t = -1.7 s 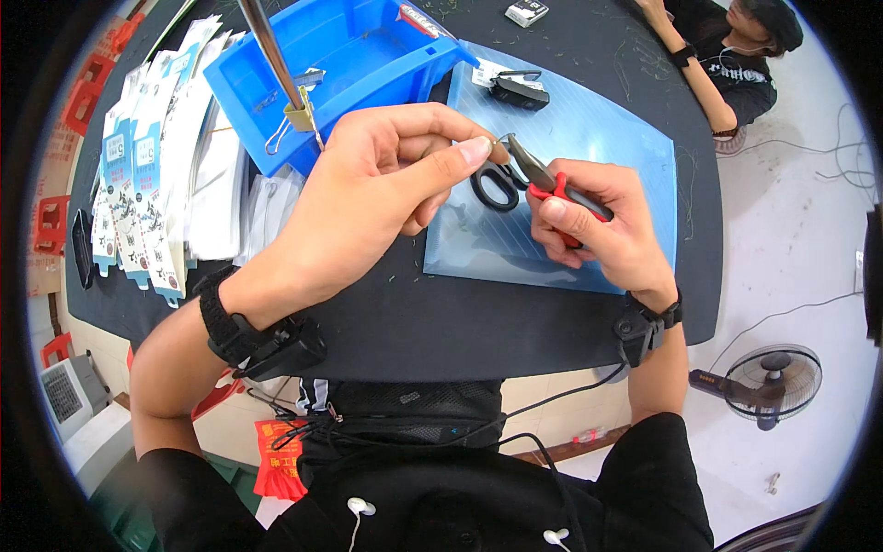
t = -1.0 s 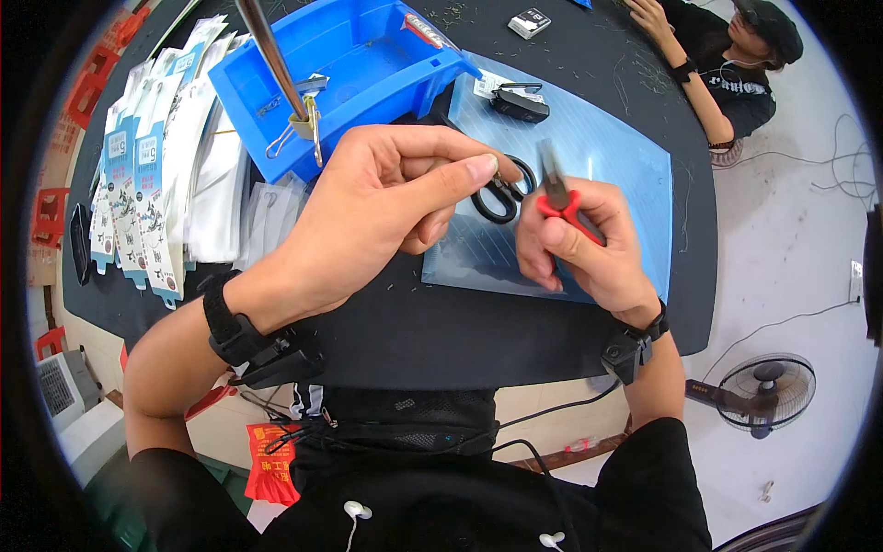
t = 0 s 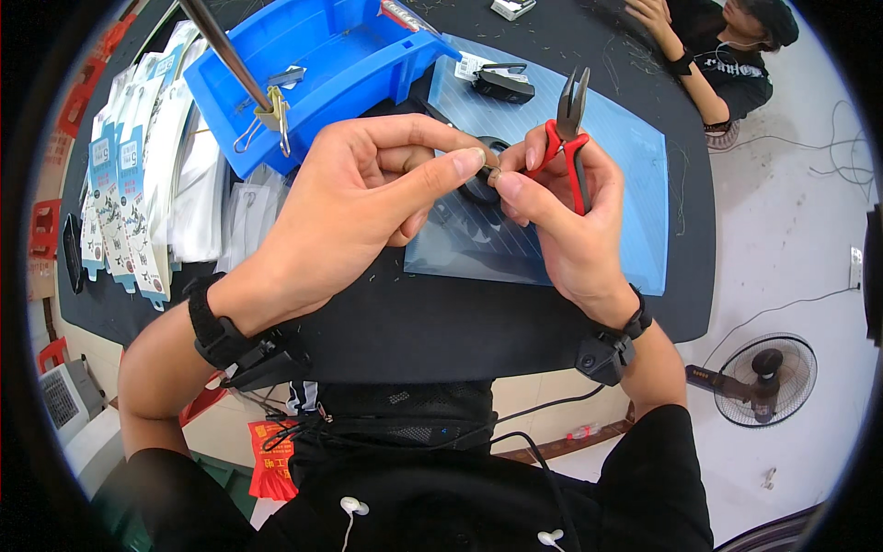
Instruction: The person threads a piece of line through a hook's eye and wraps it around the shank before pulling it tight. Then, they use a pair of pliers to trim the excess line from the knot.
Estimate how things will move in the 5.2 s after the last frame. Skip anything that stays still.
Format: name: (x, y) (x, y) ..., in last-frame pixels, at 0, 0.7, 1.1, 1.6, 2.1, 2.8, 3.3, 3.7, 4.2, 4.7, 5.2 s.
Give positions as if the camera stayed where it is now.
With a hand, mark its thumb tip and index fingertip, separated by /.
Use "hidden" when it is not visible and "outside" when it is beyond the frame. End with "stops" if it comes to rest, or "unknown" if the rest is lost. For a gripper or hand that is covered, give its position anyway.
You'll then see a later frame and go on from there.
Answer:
red and black pliers: (567, 141) (574, 170) (552, 193) (560, 155) (534, 172) (526, 184) (521, 191) (595, 162) (548, 149) (496, 189) (508, 176)
small fishing hook with line: (490, 170) (492, 174) (492, 178) (492, 182) (488, 167) (491, 150) (491, 148) (476, 165) (458, 186) (442, 206) (459, 201)
left hand: (468, 158)/(478, 160) (475, 172)/(474, 186) (483, 183)/(479, 201) (479, 177)/(474, 197) (475, 157)/(480, 182) (470, 158)/(489, 153) (464, 155)/(494, 142) (458, 171)/(493, 160) (435, 130)/(475, 123) (427, 126)/(457, 136) (432, 131)/(475, 140)
right hand: (500, 182)/(528, 165) (511, 188)/(539, 151) (515, 192)/(533, 164) (529, 165)/(527, 141) (525, 195)/(513, 169) (519, 193)/(514, 218) (540, 172)/(517, 244) (626, 134)/(595, 209) (513, 168)/(497, 172) (453, 230)/(451, 212) (462, 216)/(469, 195)

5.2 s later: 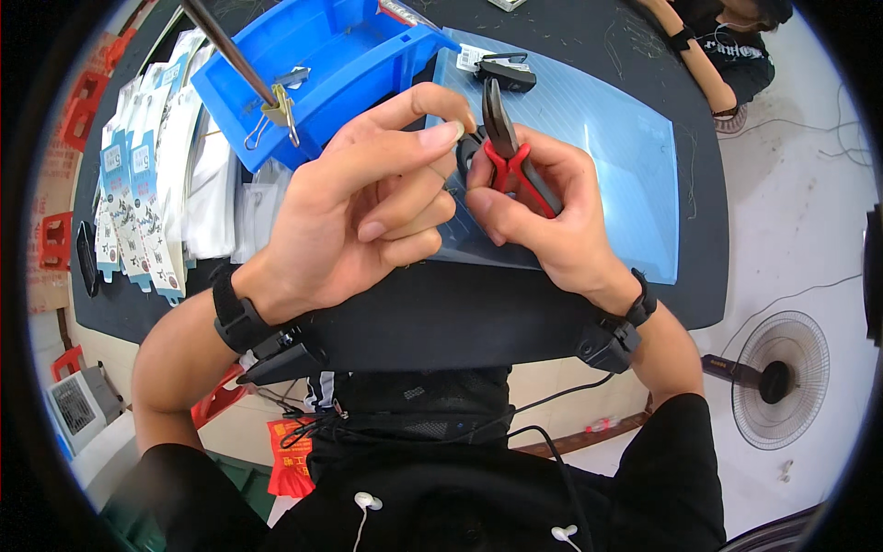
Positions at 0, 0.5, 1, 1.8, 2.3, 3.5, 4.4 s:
red and black pliers: (509, 160) (544, 138) (582, 123) (571, 128) (538, 136) (543, 137) (535, 171)
small fishing hook with line: (462, 186) (473, 173) (510, 163) (503, 170) (489, 195) (487, 163) (471, 122)
left hand: (428, 116)/(471, 123) (444, 117)/(455, 140) (478, 142)/(480, 162) (481, 167)/(484, 199) (482, 149)/(489, 164) (478, 140)/(471, 149) (449, 118)/(489, 88)
right hand: (466, 200)/(472, 181) (479, 191)/(502, 155) (518, 169)/(538, 142) (511, 176)/(527, 136) (504, 188)/(513, 171) (506, 170)/(508, 156) (546, 206)/(519, 181)

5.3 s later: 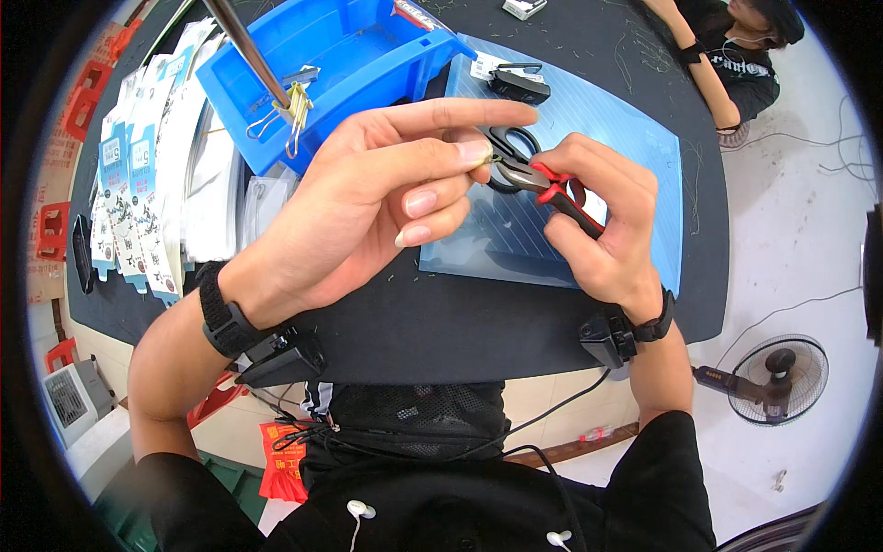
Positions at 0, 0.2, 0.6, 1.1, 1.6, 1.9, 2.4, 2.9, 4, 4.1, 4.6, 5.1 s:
red and black pliers: (548, 186) (548, 188) (552, 190) (556, 188) (554, 189) (555, 189) (549, 189) (545, 190) (524, 195) stops
small fishing hook with line: (491, 157) (492, 161) (493, 163) (496, 158) (495, 160) (494, 163) (490, 157) (490, 149) (473, 146) stops
left hand: (472, 147)/(512, 117) (473, 149)/(511, 117) (477, 151)/(513, 117) (480, 146)/(514, 117) (471, 154)/(517, 132) (468, 156)/(517, 143) (475, 149)/(514, 118) (485, 144)/(513, 99) (467, 145)/(502, 115) stops
right hand: (555, 213)/(540, 175) (560, 217)/(543, 175) (557, 214)/(541, 175) (561, 213)/(545, 171) (563, 213)/(546, 172) (557, 212)/(545, 171) (556, 218)/(544, 175) (559, 224)/(537, 181) (535, 228)/(520, 214) (533, 227)/(519, 215) (539, 231)/(520, 219) (540, 229)/(528, 201)

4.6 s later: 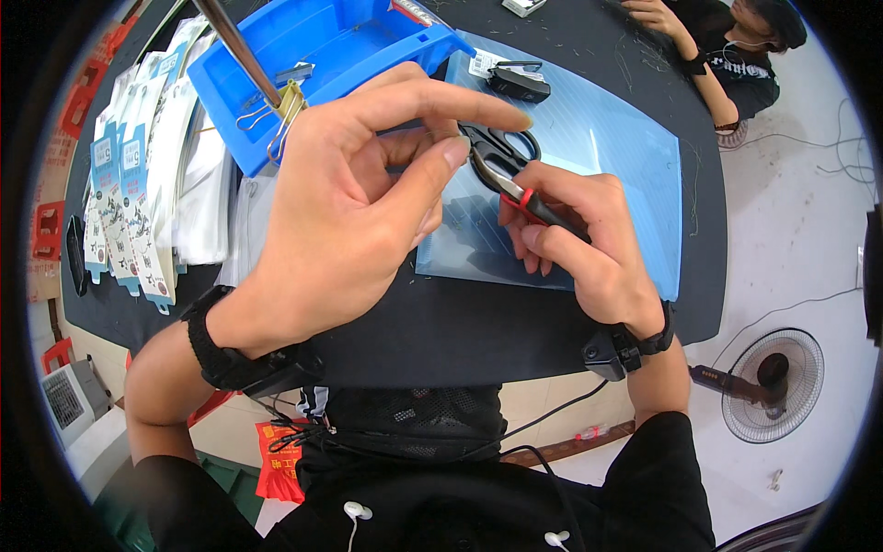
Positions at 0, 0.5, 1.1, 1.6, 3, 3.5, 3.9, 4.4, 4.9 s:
red and black pliers: (521, 197) (523, 196) (543, 198) (552, 204) (584, 191) (566, 193) (568, 200) (572, 191) (554, 183)
small fishing hook with line: (470, 146) (472, 146) (492, 169) (500, 181) (500, 154) (507, 167) (513, 165) (546, 125) (525, 116)
left hand: (459, 145)/(500, 117) (467, 150)/(495, 118) (478, 158)/(515, 129) (487, 163)/(526, 134) (480, 141)/(503, 92) (487, 152)/(505, 99) (489, 152)/(507, 103) (485, 150)/(516, 130) (470, 152)/(505, 132)
right hand: (536, 233)/(517, 220) (538, 232)/(526, 202) (554, 228)/(538, 185) (571, 232)/(552, 184) (571, 213)/(570, 167) (554, 208)/(556, 165) (557, 220)/(555, 184) (561, 220)/(547, 196) (549, 213)/(534, 197)

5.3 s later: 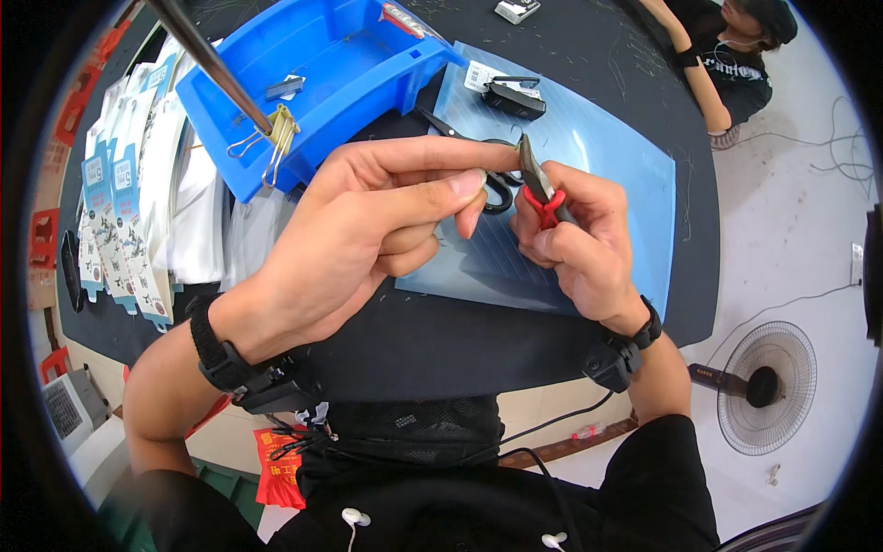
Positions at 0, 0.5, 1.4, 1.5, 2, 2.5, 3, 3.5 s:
red and black pliers: (545, 203) (546, 208) (548, 206) (546, 206) (538, 219) (541, 219) (572, 186) (571, 144)
small fishing hook with line: (520, 141) (527, 136) (526, 130) (520, 134) (501, 165) (495, 165) (492, 169) (473, 147)
light blue plastic folder: (546, 190) (536, 199) stops
left hand: (460, 178)/(501, 158) (464, 182)/(504, 162) (461, 154)/(495, 145) (462, 147)/(491, 137) (484, 166)/(494, 152) (481, 150)/(482, 165) (481, 156)/(484, 176) (458, 131)/(462, 159)
right hand: (541, 235)/(529, 229) (545, 247)/(524, 234) (550, 246)/(532, 236) (548, 246)/(530, 236) (549, 255)/(524, 249) (550, 257)/(529, 250) (566, 218)/(549, 200) (561, 153)/(581, 136)

